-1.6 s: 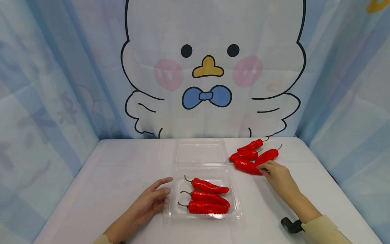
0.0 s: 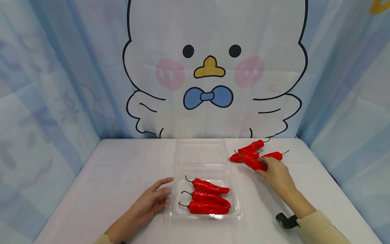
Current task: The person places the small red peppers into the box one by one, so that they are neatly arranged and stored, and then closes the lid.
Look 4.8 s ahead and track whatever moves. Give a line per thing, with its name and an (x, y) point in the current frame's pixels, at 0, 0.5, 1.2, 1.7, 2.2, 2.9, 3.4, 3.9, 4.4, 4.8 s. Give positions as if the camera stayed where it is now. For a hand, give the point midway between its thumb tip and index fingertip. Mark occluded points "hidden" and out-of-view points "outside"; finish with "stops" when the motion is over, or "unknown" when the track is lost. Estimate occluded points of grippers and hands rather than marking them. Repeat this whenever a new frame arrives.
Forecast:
red pepper with green stem: (255, 165) (249, 163) (230, 163) (216, 167) (208, 174) (208, 177) stops
right hand: (257, 166) (252, 165) (233, 165) (219, 170) (212, 177) (211, 178) (212, 178) (213, 176) (223, 173) (236, 168)

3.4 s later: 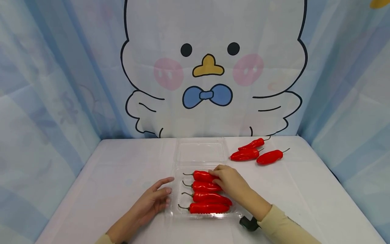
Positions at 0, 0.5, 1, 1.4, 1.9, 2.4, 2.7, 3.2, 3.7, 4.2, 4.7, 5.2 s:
plump red pepper with green stem: (270, 157) (270, 157) (270, 157) (270, 157) (270, 157) (270, 157) (268, 159) (267, 159) (268, 161) (269, 163) stops
right hand: (212, 177) (213, 175) (223, 171) (236, 167) (254, 165) (267, 161) (269, 160) (265, 160) (267, 161) (271, 163) stops

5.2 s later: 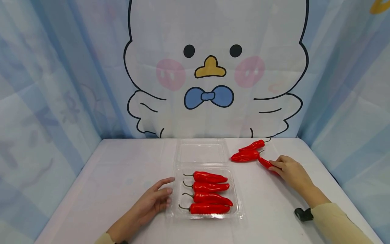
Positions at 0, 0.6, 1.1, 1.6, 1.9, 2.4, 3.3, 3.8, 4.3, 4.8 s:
plump red pepper with green stem: (271, 167) (267, 169) (264, 167) (255, 168) (247, 171) (236, 179) (213, 202) (213, 206) (214, 206) (217, 205)
right hand: (271, 167) (268, 169) (265, 168) (256, 169) (250, 171) (237, 178) (213, 202) (209, 209) (208, 207) (214, 196)

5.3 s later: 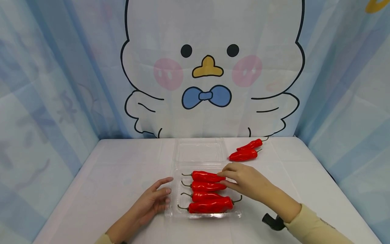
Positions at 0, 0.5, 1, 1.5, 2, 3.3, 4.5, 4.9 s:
tapered red pepper with green stem: (243, 155) (243, 155) (243, 155) (242, 156) (243, 158) (244, 162) (242, 160) (235, 161)
right hand: (222, 181) (235, 164) (243, 157) (242, 158) (242, 157) (245, 163) (244, 158) (238, 159)

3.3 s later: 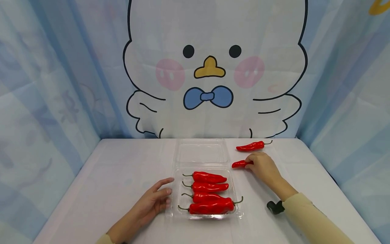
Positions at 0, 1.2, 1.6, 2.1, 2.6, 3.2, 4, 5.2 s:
tapered red pepper with green stem: (245, 163) (243, 162) (237, 162) (230, 164) (225, 160) (228, 154) (221, 167) (212, 182)
right hand: (246, 164) (245, 159) (239, 160) (232, 162) (227, 157) (235, 149) (227, 162) (218, 181)

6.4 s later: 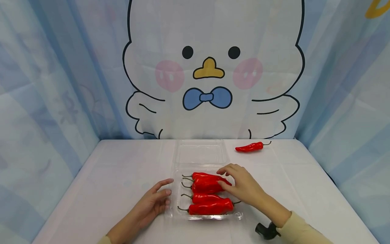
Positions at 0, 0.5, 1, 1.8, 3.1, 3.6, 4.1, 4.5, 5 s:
plump red pepper with green stem: (216, 206) (216, 206) (218, 203) (221, 194) (209, 204) stops
right hand: (219, 179) (226, 203) (228, 196) (224, 181) (202, 200) (203, 199) (211, 191) (228, 165) (249, 152)

